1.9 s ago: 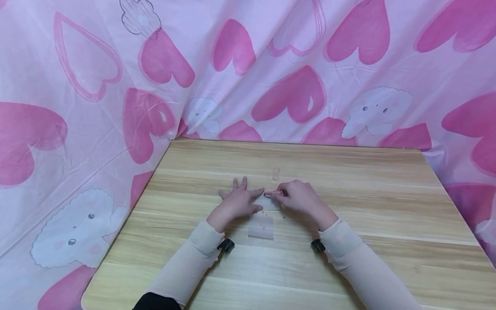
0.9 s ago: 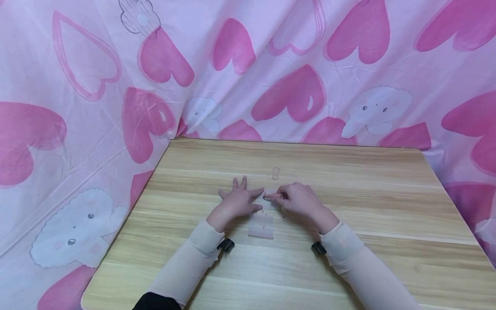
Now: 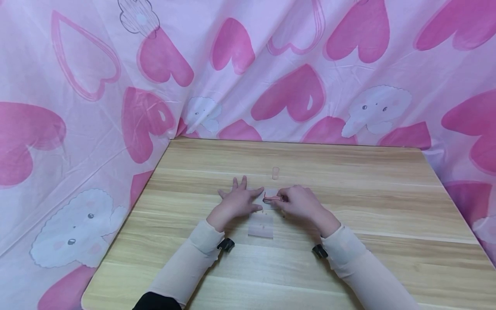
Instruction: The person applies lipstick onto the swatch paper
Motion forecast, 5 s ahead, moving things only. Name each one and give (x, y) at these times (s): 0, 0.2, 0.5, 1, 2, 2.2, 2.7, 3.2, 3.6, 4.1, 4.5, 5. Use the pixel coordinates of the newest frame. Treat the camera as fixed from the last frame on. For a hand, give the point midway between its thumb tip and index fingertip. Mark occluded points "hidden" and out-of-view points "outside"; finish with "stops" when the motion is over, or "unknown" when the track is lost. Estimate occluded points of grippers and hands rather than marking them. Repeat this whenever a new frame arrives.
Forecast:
rose-gold tube of red lipstick: (274, 199) (274, 199) (274, 200) (274, 200) (277, 200) (277, 205) (275, 214) stops
right hand: (277, 205) (277, 205) (276, 205) (276, 205) (281, 204) (281, 210) (280, 221) stops

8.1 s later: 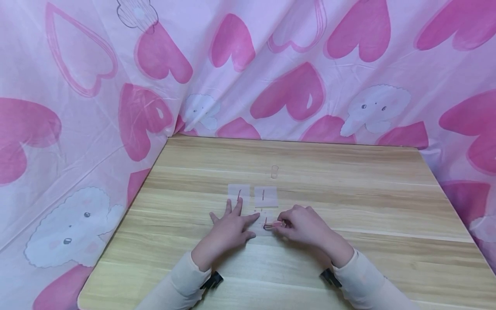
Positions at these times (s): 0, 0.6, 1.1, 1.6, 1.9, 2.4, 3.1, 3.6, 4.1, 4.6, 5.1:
rose-gold tube of red lipstick: (274, 225) (274, 225) (275, 220) (276, 210) (276, 198) (278, 187) (277, 187) (276, 188) stops
right hand: (278, 231) (279, 231) (278, 224) (280, 217) (282, 205) (284, 195) (279, 194) (276, 198) stops

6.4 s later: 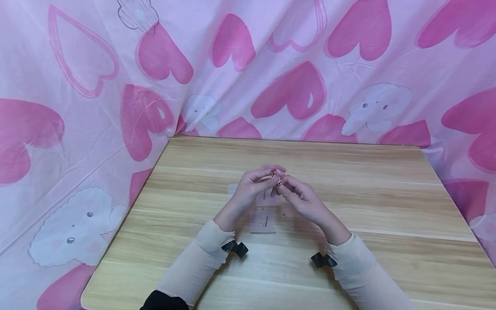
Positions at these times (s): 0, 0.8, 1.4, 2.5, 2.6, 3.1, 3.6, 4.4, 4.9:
rose-gold tube of red lipstick: (277, 181) (279, 178) (279, 190) (278, 186) (279, 185) (279, 181) (278, 181) (282, 186) (289, 197)
left hand: (283, 178) (284, 173) (284, 188) (284, 184) (283, 183) (284, 178) (282, 178) (283, 179) (271, 187)
right hand: (277, 186) (278, 185) (278, 197) (276, 191) (277, 191) (277, 189) (276, 188) (281, 192) (288, 200)

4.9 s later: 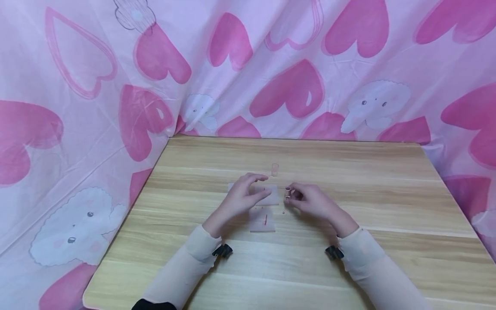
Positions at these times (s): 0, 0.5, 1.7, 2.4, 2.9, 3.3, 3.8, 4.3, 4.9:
clear pink lipstick cap: (275, 170) (275, 170) (275, 170) (275, 170) (276, 169) (281, 168) (287, 183) stops
left hand: (270, 186) (265, 186) (262, 181) (277, 168) (281, 166) (284, 163) (292, 178) (293, 184) (292, 185)

